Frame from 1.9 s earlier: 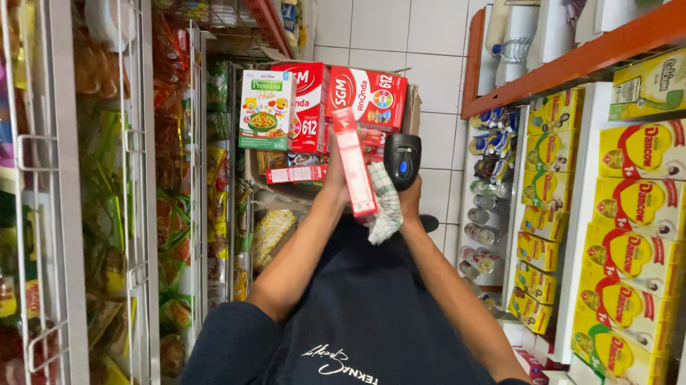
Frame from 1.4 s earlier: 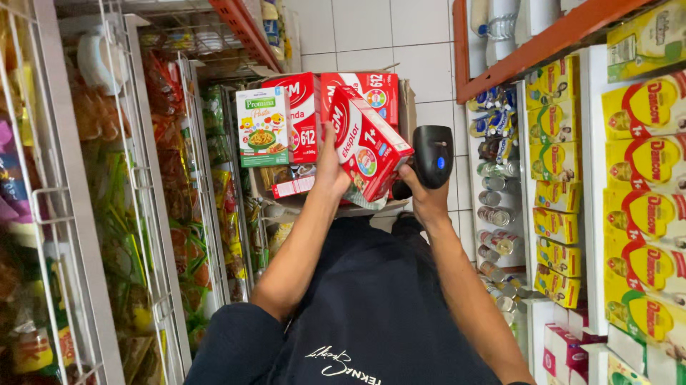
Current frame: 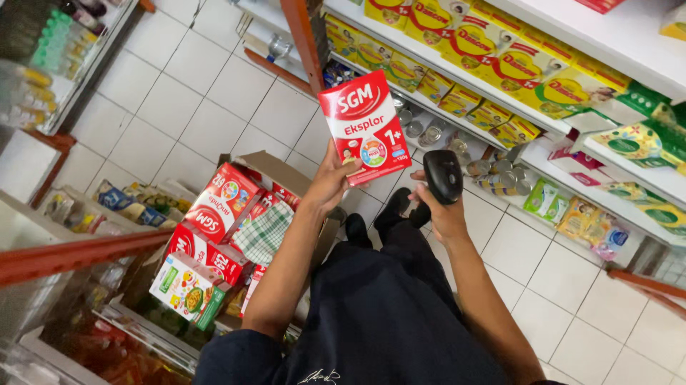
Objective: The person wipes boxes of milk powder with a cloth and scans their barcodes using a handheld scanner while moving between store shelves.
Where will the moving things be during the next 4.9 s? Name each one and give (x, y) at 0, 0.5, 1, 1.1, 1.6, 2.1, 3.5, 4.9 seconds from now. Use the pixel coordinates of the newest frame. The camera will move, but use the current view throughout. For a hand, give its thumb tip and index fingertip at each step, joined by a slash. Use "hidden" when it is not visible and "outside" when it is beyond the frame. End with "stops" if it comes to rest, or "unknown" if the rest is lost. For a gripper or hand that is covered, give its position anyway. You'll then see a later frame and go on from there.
black handheld barcode scanner: (443, 176) (478, 179) (540, 78) (549, 58) (550, 24) (534, 21) (334, 157) (302, 183)
red SGM Eksplor 1+ milk box: (364, 127) (442, 134) (526, 15) outside outside outside hidden hidden
red SGM Eksplor 3+ milk box: (253, 289) (253, 289) (253, 289) (253, 289) (253, 289) (253, 289) (253, 289) (271, 249)
left hand: (360, 160)/(349, 128) (411, 160)/(409, 132) (475, 50)/(471, 11) (487, 28)/outside outside outside (309, 184)/(306, 182) (263, 272)/(247, 262)
right hand: (419, 187)/(420, 172) (448, 183)/(460, 169) (505, 82)/(510, 82) (514, 61)/(523, 58) (512, 29)/(515, 37) (502, 28)/(509, 33) (325, 176)/(332, 174) (296, 209)/(295, 191)

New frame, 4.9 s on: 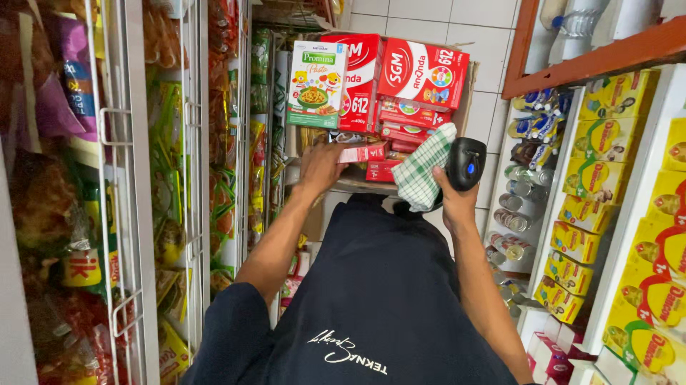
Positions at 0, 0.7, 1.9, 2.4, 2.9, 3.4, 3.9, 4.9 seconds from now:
black handheld barcode scanner: (465, 164) (483, 216) (525, 253) (574, 247) (488, 214) (467, 183) (469, 166) (516, 170)
green and white checked cloth: (423, 169) (489, 186) (552, 227) (550, 237) (460, 207) (437, 175) (435, 172) (397, 137)
red SGM Eksplor 3+ milk box: (361, 154) (506, 166) (544, 224) (503, 225) (451, 191) (401, 140) (392, 161) (462, 131)
left hand: (347, 166)/(348, 147) (468, 180)/(468, 158) (505, 217)/(504, 202) (473, 206)/(479, 194) (433, 189)/(458, 181) (369, 134)/(404, 122) (363, 154)/(389, 145) (430, 142)/(438, 124)
right hand: (434, 171)/(450, 158) (465, 213)/(488, 201) (515, 253)/(544, 241) (542, 242)/(552, 223) (456, 213)/(470, 199) (434, 184)/(444, 180) (439, 174)/(449, 160) (489, 167)/(495, 159)

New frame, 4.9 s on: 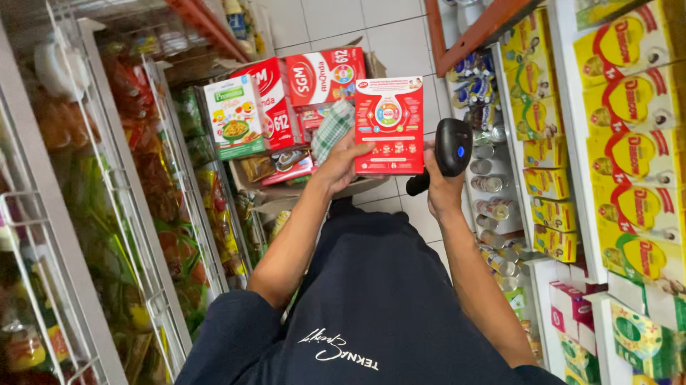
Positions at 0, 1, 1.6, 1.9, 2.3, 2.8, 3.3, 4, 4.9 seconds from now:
black handheld barcode scanner: (453, 147) (493, 198) (443, 203) (499, 216) (511, 219) (568, 270) (653, 315) (666, 287) (648, 271)
red SGM Eksplor 3+ milk box: (389, 125) (477, 132) (495, 153) (507, 162) (562, 195) (684, 279) outside outside outside
left hand: (368, 142)/(373, 123) (416, 153)/(422, 118) (414, 158)/(437, 160) (419, 151)/(441, 158) (445, 162)/(453, 156) (527, 210)/(544, 192) (668, 255)/(685, 237) (672, 265)/outside (648, 264)/outside
right hand: (428, 151)/(432, 141) (458, 194)/(474, 185) (413, 198)/(434, 181) (470, 201)/(483, 197) (480, 207)/(495, 200) (549, 249)/(556, 250) (641, 289)/(647, 296) (651, 265)/(644, 269) (629, 256)/(635, 253)

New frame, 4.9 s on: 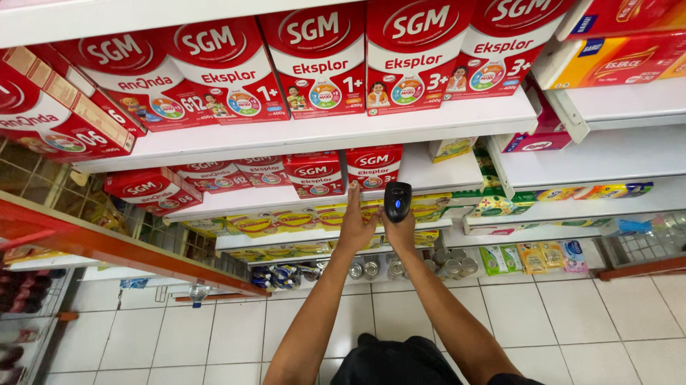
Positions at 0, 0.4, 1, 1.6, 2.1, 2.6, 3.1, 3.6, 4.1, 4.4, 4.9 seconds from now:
black handheld barcode scanner: (397, 201) (360, 232) (248, 377) outside outside outside (243, 380) (259, 362) outside (248, 350) outside
left hand: (377, 211)/(355, 182) (331, 251)/(327, 239) outside outside outside outside outside outside outside outside outside
right hand: (383, 211)/(382, 207) (344, 244)/(347, 235) outside outside outside outside outside outside/(248, 368) outside (249, 381)/(241, 364) outside

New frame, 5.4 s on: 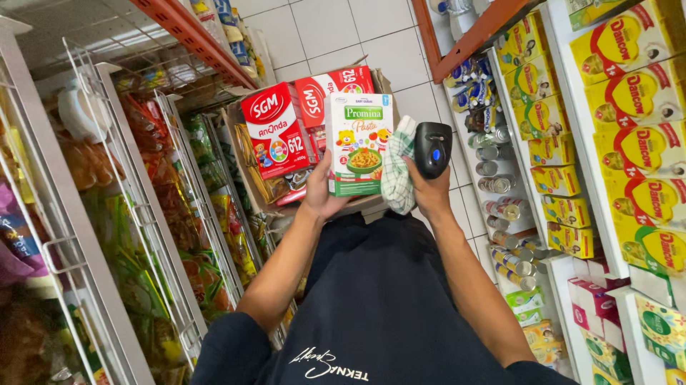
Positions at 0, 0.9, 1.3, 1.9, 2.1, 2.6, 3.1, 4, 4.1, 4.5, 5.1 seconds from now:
black handheld barcode scanner: (432, 150) (423, 163) (428, 162) (500, 200) (487, 226) (457, 255) (585, 338) outside outside outside outside
green and white checked cloth: (399, 166) (381, 180) stops
white and green Promina pasta box: (361, 144) (354, 124) (364, 131) (447, 151) (468, 152) (501, 185) (627, 297) outside outside outside outside
left hand: (328, 152)/(358, 144) (342, 148)/(354, 136) (349, 156)/(351, 134) (414, 143)/(430, 151) (443, 141)/(455, 149) (484, 168)/(489, 175) (579, 284)/(609, 260) outside outside outside (685, 313)/outside
right hand: (404, 162)/(411, 152) (389, 177)/(402, 153) (406, 176)/(409, 166) (470, 200)/(474, 190) (456, 223)/(461, 216) (433, 257)/(442, 255) (564, 314)/(583, 319) outside outside outside outside/(684, 320)

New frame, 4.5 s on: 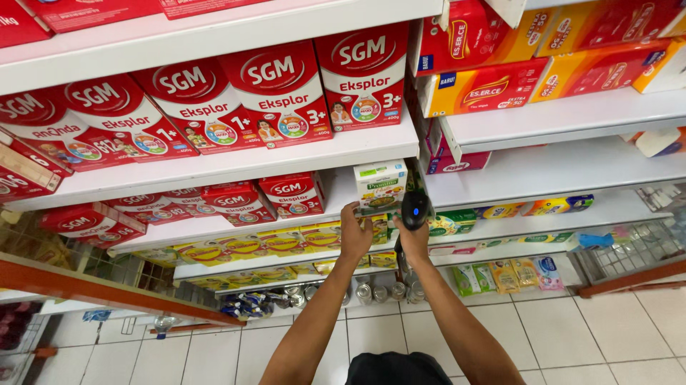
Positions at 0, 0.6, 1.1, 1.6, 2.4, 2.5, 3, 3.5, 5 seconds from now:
black handheld barcode scanner: (415, 210) (405, 209) (326, 303) outside outside outside outside outside outside
left hand: (368, 219)/(357, 203) (376, 225)/(355, 199) (300, 324)/(290, 307) outside outside outside outside outside outside
right hand: (395, 218)/(399, 210) (387, 217)/(392, 220) (314, 319)/(320, 315) outside outside outside outside outside outside

